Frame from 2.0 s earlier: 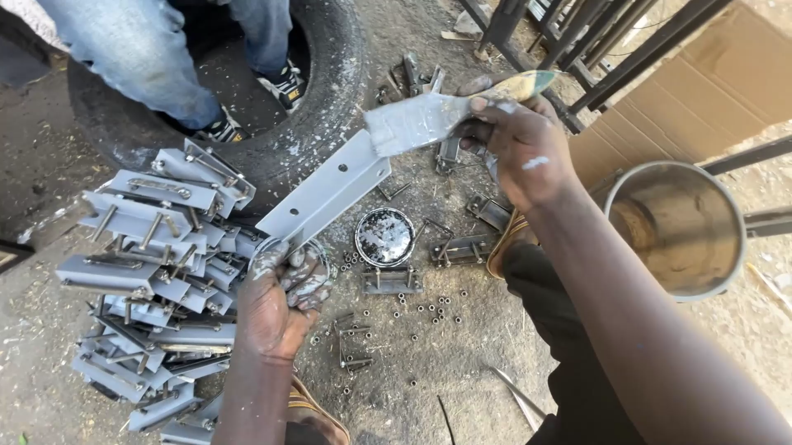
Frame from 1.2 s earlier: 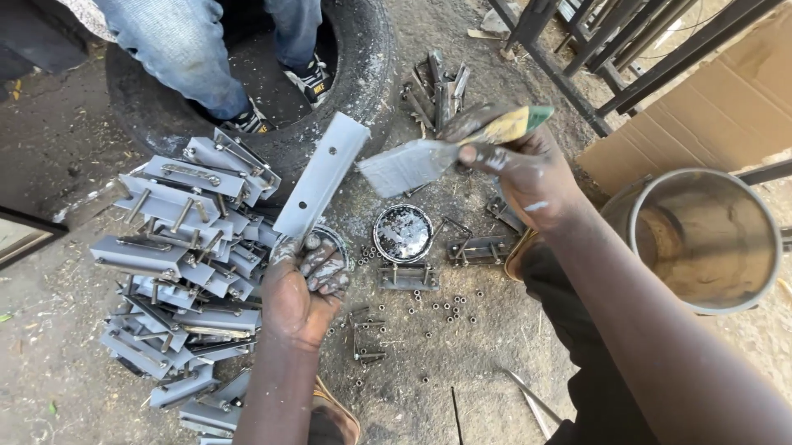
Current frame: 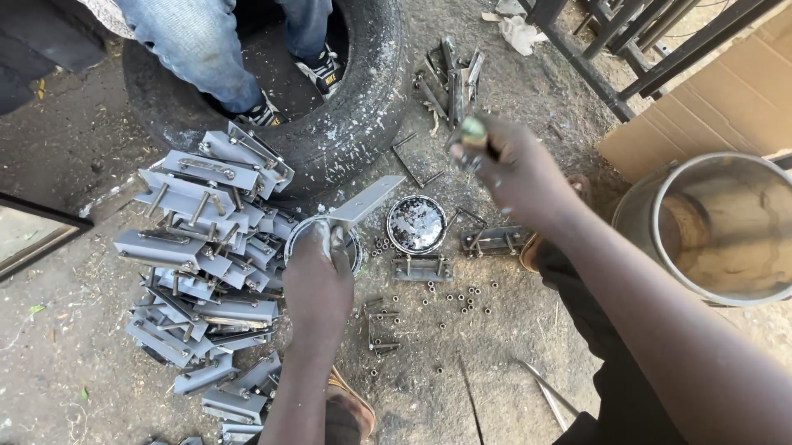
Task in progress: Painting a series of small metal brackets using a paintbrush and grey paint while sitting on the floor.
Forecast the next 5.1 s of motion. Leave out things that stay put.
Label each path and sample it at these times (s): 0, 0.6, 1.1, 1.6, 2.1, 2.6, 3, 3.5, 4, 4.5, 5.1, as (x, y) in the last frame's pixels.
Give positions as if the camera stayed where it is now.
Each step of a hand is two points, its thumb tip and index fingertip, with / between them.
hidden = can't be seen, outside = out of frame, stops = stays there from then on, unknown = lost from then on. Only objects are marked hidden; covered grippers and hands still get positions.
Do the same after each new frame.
paintbrush with green-tipped wooden handle: (468, 140) (413, 201) (387, 234) (392, 236) (406, 223) (384, 309) (393, 314) (470, 235) (471, 218) (459, 214) (451, 217)
grey angle bracket with holes: (363, 203) (363, 224) (409, 262) (391, 255) (286, 205) (200, 208) (174, 214) (304, 175) (363, 175) stops
short metal strip with two bolts: (374, 330) (374, 330) (374, 330) (374, 330) (374, 330) (385, 303) (399, 269) (429, 197) (435, 166) (425, 167) (417, 179)
left hand: (338, 246)/(334, 238) (343, 245)/(345, 252) (375, 253)/(367, 266) (365, 243)/(380, 251) (293, 243)/(293, 245) (231, 270)/(233, 244) (190, 271)/(209, 256) (298, 232)/(308, 238) (348, 230)/(354, 225) (344, 230)/(347, 229) (345, 227)/(348, 223)
right hand: (468, 149)/(453, 149) (410, 206)/(412, 190) (390, 229)/(391, 219) (401, 229)/(406, 222) (413, 236)/(417, 224) (385, 316)/(398, 316) (391, 323)/(392, 322) (456, 196)/(449, 182) (456, 172)/(446, 153) (440, 169)/(435, 157) (433, 167)/(414, 143)

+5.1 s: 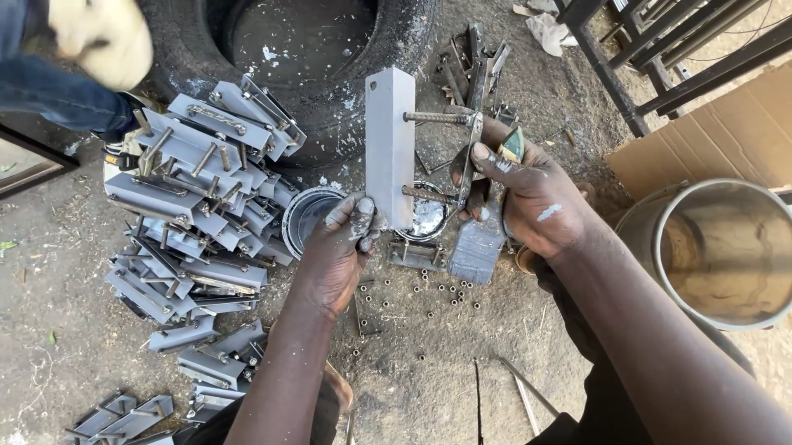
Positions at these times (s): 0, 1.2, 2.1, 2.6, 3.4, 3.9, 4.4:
paintbrush with green-tipped wooden handle: (490, 208) (491, 211) (488, 219) (478, 221) (477, 231) (401, 259) (425, 250)
grey angle bracket with holes: (390, 148) (389, 155) (397, 149) (372, 154) (372, 186) (289, 166) (222, 145)
short metal strip with two bolts: (470, 161) (458, 168) (446, 155) (390, 157) (384, 186) (294, 155) (166, 128)
long metal strip with two bolts: (358, 309) (358, 309) (358, 309) (358, 309) (358, 309) (358, 309) (379, 278)
left hand: (369, 203)/(370, 199) (367, 209)/(370, 201) (374, 209)/(380, 209) (363, 203)/(370, 194) (362, 223)/(358, 215) (290, 191)/(295, 193) (232, 200)/(262, 192)
right hand: (480, 151)/(461, 123) (477, 154)/(462, 125) (469, 149)/(459, 134) (461, 149)/(449, 157) (430, 188)/(429, 185) (403, 269)/(399, 264) (371, 316)/(379, 317)

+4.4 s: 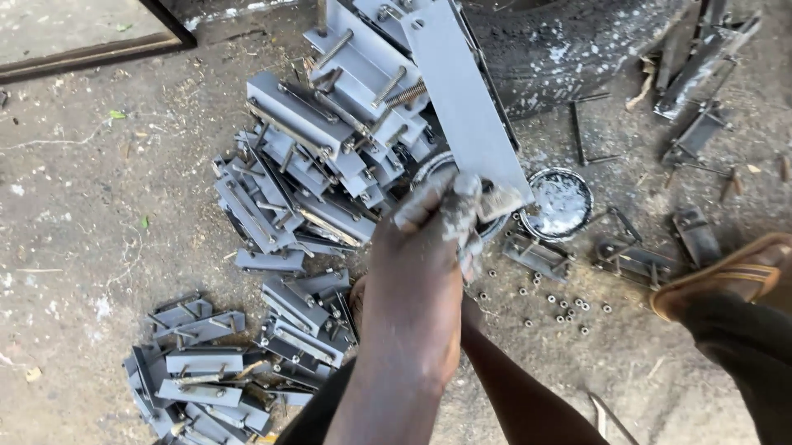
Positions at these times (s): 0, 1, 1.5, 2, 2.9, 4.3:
paintbrush with green-tipped wooden handle: (589, 282) outside outside (778, 326) (749, 314) (700, 310)
grey angle bracket with holes: (468, 109) (657, 163) (676, 175) (660, 181) (702, 196) (644, 221)
short metal strip with two bolts: (493, 89) (682, 176) hidden hidden hidden hidden
long metal strip with two bolts: (553, 319) outside outside outside outside (717, 249)
left hand: (462, 190)/(486, 183) (619, 236)/(612, 218) (631, 253)/(626, 228) (616, 255)/(606, 232) (620, 278)/(632, 246) (575, 246)/(561, 275)
right hand: (441, 297)/(446, 299) outside outside/(777, 214) (768, 238)/(746, 202) (720, 231)/(694, 203) (673, 248)/(651, 232)

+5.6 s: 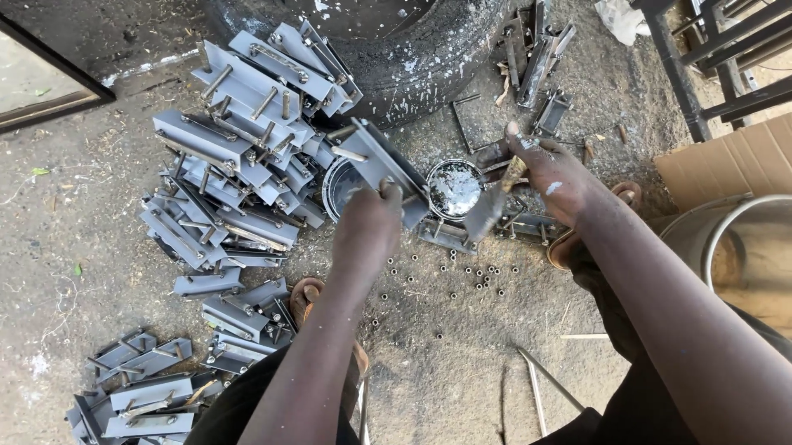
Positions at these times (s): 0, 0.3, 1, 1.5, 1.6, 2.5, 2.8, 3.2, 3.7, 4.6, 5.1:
paintbrush with green-tipped wooden handle: (502, 188) (480, 194) (495, 194) (501, 222) (496, 224) (512, 183) (461, 168) (364, 179) (354, 183) (527, 125) (501, 142)
grey angle bracket with holes: (381, 167) (381, 173) (445, 219) (431, 203) (430, 201) (389, 193) (348, 184) (243, 201) (262, 197) (344, 160) (395, 169)
long metal strip with two bolts: (396, 158) (393, 165) hidden hidden hidden (403, 178) (361, 175) hidden hidden hidden (414, 175)
left hand: (390, 191)/(398, 224) (383, 190)/(395, 219) (421, 209)/(411, 221) (409, 194)/(402, 181) (407, 200)/(402, 183) (360, 192)/(364, 167) (327, 190)/(328, 171) (209, 200)/(220, 180) (231, 206)/(236, 190) (333, 176)/(321, 163) (376, 194)/(380, 185)
right hand: (495, 130)/(513, 137) (463, 199)/(460, 194) (469, 201)/(464, 201) (463, 194)/(459, 192) (460, 197)/(460, 193) (519, 126)/(516, 147) (462, 160)/(464, 155) (371, 180)/(377, 181) (350, 192)/(365, 175) (553, 98)/(548, 109) (512, 124)/(509, 148)

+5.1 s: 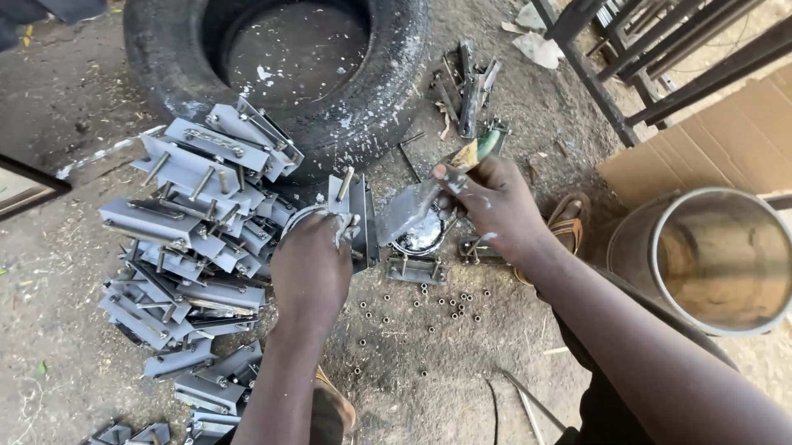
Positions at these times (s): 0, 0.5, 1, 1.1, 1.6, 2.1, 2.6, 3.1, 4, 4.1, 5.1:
paintbrush with green-tipped wooden handle: (437, 185) (419, 202) (422, 192) (416, 206) (421, 202) (433, 193) (424, 213) (448, 210) (460, 182) (453, 184) (395, 266)
grey angle bracket with holes: (351, 220) (363, 227) (366, 232) (363, 227) (375, 241) (376, 248) (370, 239) (371, 239) (376, 239) (377, 237) (291, 262)
left hand: (336, 246)/(340, 236) (353, 244)/(355, 242) (361, 251)/(362, 249) (359, 249)/(362, 246) (361, 252)/(367, 250) (359, 248)/(349, 236) (349, 238)/(342, 234) (351, 236)/(344, 235) (352, 222)/(348, 223) (352, 224)/(343, 229) (354, 223)/(352, 231)
right hand: (442, 169)/(446, 189) (426, 183)/(425, 194) (428, 178)/(425, 188) (425, 195)/(421, 205) (425, 182)/(423, 192) (441, 178)/(431, 174) (421, 212)/(412, 206) (450, 206)/(439, 208) (463, 194)/(472, 174) (457, 203)/(467, 182) (414, 285)/(382, 253)

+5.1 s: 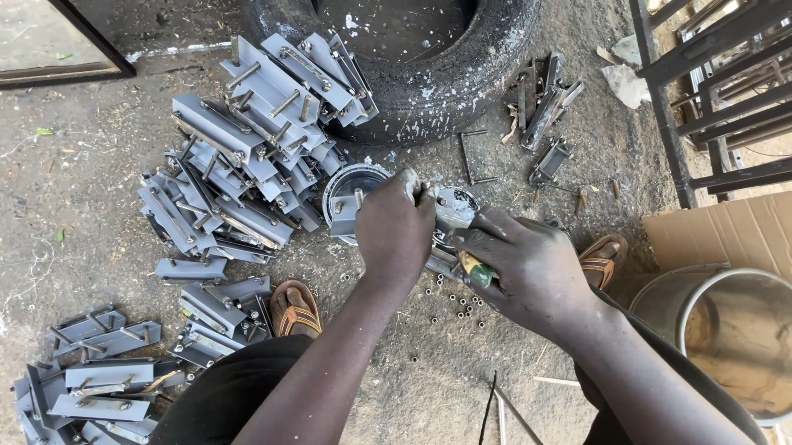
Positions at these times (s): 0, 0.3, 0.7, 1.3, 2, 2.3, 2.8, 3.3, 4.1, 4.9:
paintbrush with green-tipped wooden handle: (464, 247) (482, 232) (483, 234) (523, 213) (523, 190) (510, 192) (510, 181) (585, 155) (541, 182) (517, 199)
grey angle bracket with holes: (353, 214) (355, 209) (354, 212) (440, 214) (457, 234) (449, 237) (449, 234) (419, 207) (416, 217) (363, 180)
short metal strip with two bolts: hidden hidden hidden hidden hidden hidden hidden (427, 226) hidden (374, 187)
left hand: (425, 194)/(422, 201) (424, 192)/(417, 194) (426, 196)/(409, 176) (431, 205)/(407, 173) (448, 225)/(444, 215) (449, 225)/(443, 219) (449, 224)/(444, 217) (378, 186)/(388, 189) (380, 175)/(405, 172) (309, 155)/(332, 144)
right hand: (476, 272)/(456, 231) (486, 250)/(482, 234) (494, 270)/(484, 236) (527, 233)/(529, 214) (532, 181)/(517, 183) (515, 195)/(512, 178) (518, 178)/(510, 168) (622, 164)/(625, 139) (586, 181)/(580, 172) (540, 199)/(530, 187)

